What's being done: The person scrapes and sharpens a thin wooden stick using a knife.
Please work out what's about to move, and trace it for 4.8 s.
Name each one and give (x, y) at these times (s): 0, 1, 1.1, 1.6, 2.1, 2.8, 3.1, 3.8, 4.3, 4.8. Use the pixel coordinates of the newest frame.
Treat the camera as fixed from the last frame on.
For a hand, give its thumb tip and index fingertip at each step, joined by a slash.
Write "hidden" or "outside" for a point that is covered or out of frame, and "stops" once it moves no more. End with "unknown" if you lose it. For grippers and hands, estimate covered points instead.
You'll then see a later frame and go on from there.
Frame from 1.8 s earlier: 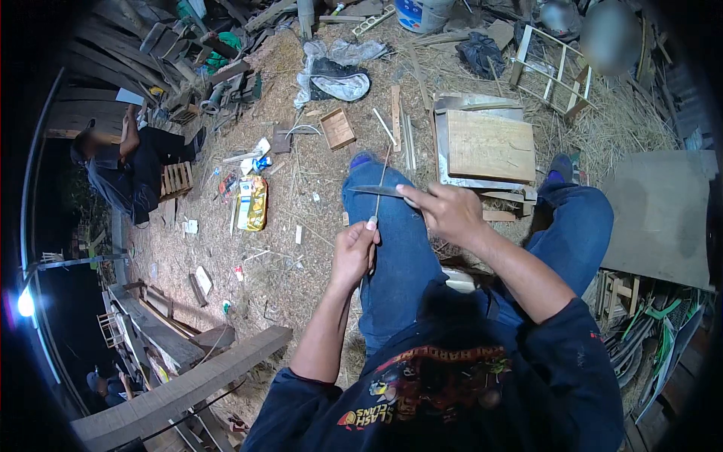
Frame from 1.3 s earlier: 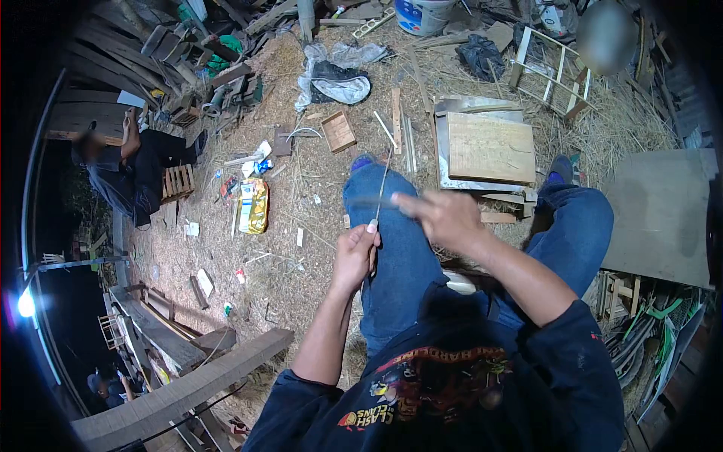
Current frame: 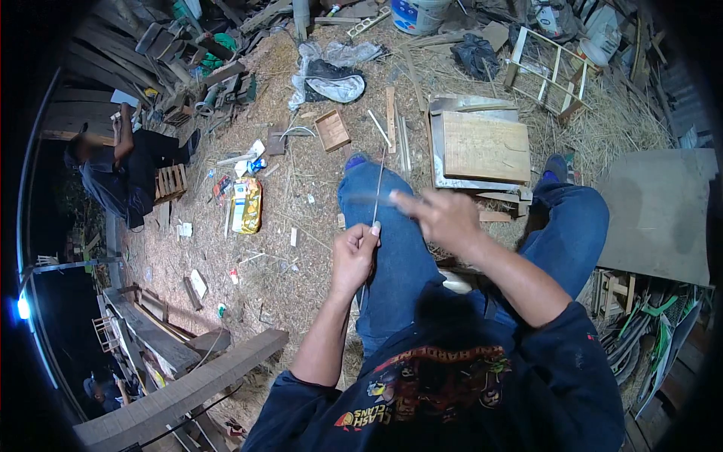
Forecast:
knife with dark handle: (387, 200) (389, 205) (388, 206) (386, 217) (386, 207) (384, 200) (384, 205) (386, 208) (389, 190) (385, 198)
right hand: (420, 209)/(399, 192) (415, 214)/(396, 205) (413, 219)/(394, 209) (409, 216)/(393, 207) (408, 214)/(390, 205) (409, 212)/(393, 201) (411, 213)/(391, 203) (410, 205)/(392, 195) (412, 200)/(396, 191) (414, 211)/(391, 196)

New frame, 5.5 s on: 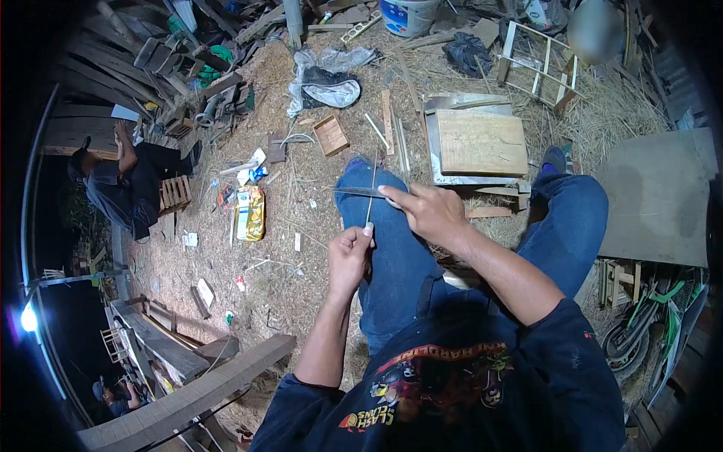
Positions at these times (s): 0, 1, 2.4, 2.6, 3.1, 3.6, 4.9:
knife with dark handle: (380, 193) (379, 219) (388, 198) (385, 201) (383, 214) (382, 224) (386, 214)
right hand: (402, 201)/(386, 189) (406, 222)/(385, 212) (414, 212)/(397, 200) (408, 216)/(392, 206) (411, 225)/(390, 214) stops

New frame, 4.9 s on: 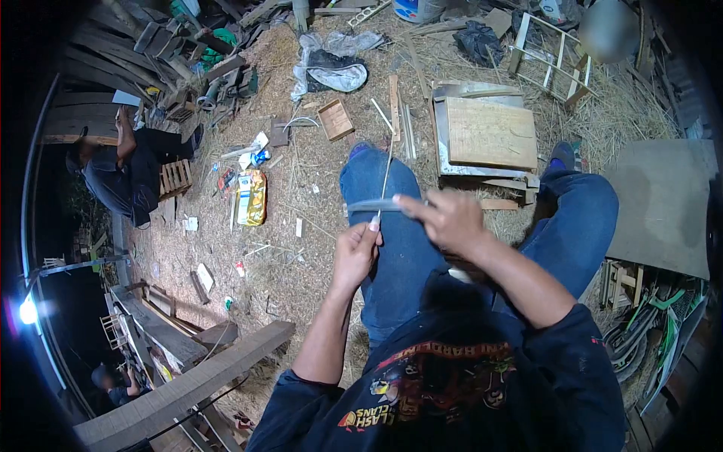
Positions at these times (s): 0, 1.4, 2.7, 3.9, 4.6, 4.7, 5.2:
thin wooden stick: (381, 202) (375, 202) (374, 202) (386, 215) (367, 185) (361, 186) (378, 201)
knife with dark handle: (393, 205) (393, 186) (391, 191) (426, 170) (424, 211) (421, 217) (407, 200)
left hand: (374, 221)/(378, 243) (363, 222)/(367, 246) (362, 222)/(367, 246) (360, 231)/(357, 255) (387, 216)/(394, 210) (387, 215)/(395, 215) (373, 222)/(380, 229)
right hand: (417, 218)/(393, 209) (409, 206)/(393, 194) (412, 204)/(398, 190) (436, 182)/(426, 162) (419, 242)/(428, 243) (410, 249)/(418, 251) (429, 218)/(425, 192)

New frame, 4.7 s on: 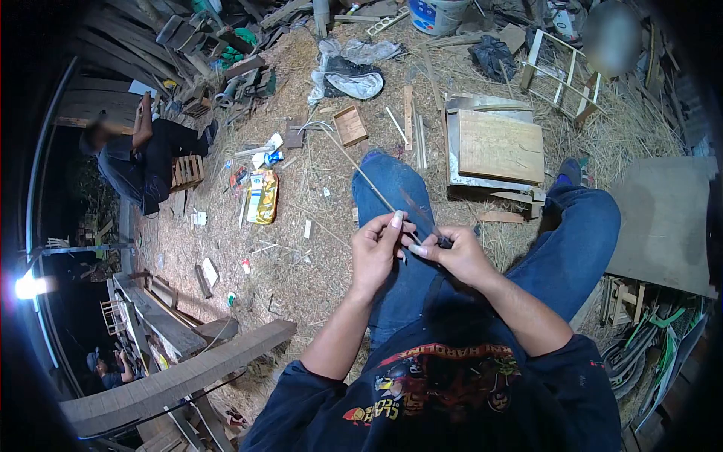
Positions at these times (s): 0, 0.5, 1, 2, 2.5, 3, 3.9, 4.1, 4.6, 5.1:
thin wooden stick: (374, 188) (389, 204) stops
knife with dark handle: (429, 220) (417, 203) (404, 208) (405, 204) (405, 204) (403, 205) (402, 207) (403, 202) (406, 194) (405, 196)
left hand: (397, 216)/(405, 217) (383, 223)/(389, 230) (384, 224)/(387, 231) (384, 219)/(385, 237) stops
right hand: (417, 251)/(425, 253) (437, 221)/(434, 197) (434, 224)/(415, 211) (434, 217)/(411, 206) (427, 216)/(409, 205) (435, 209)/(413, 199) (430, 219)/(409, 209) (436, 213)/(411, 203) stops

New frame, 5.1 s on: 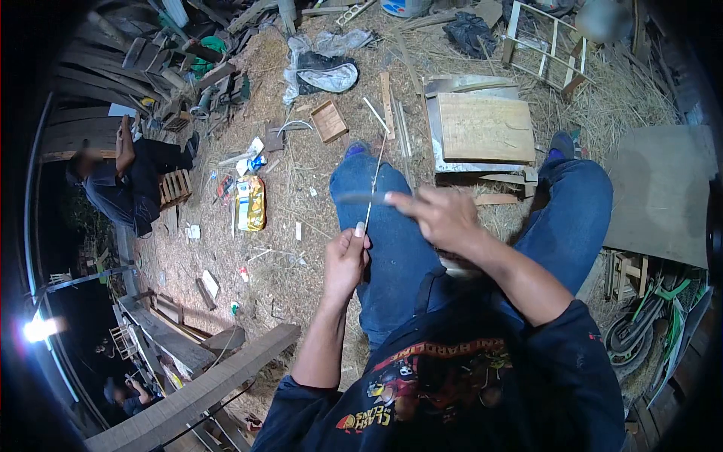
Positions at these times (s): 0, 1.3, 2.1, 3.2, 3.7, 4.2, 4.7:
knife with dark handle: (383, 199) (388, 193) (380, 211) (382, 201) (394, 172) (377, 223) (380, 225)
left hand: (359, 227)/(366, 245) (355, 249)/(364, 267) unknown
right hand: (415, 211)/(390, 200) (411, 206)/(392, 198) (407, 219)/(384, 211) (406, 209)/(388, 201) (413, 192)/(397, 182) (409, 231)/(384, 223) (415, 232)/(388, 225)

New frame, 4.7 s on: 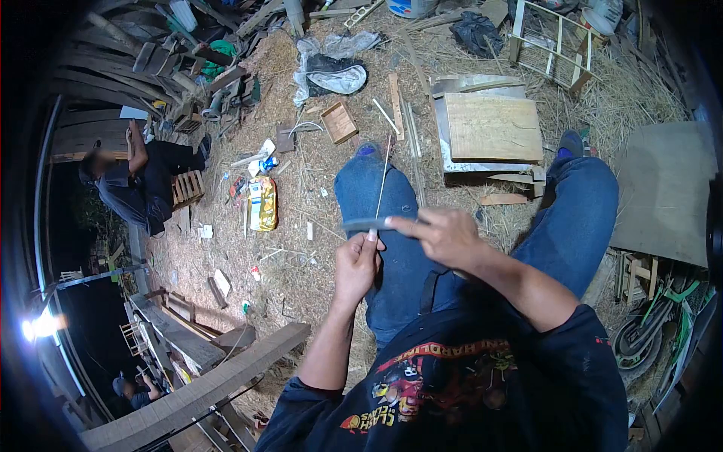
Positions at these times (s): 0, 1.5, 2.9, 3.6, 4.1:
knife with dark handle: (385, 224) (387, 201) (393, 193) (389, 207) (389, 202)
right hand: (420, 231)/(393, 224) (414, 213)/(392, 204) (421, 203)/(401, 195) (413, 215)/(395, 207) (417, 208)/(395, 202)

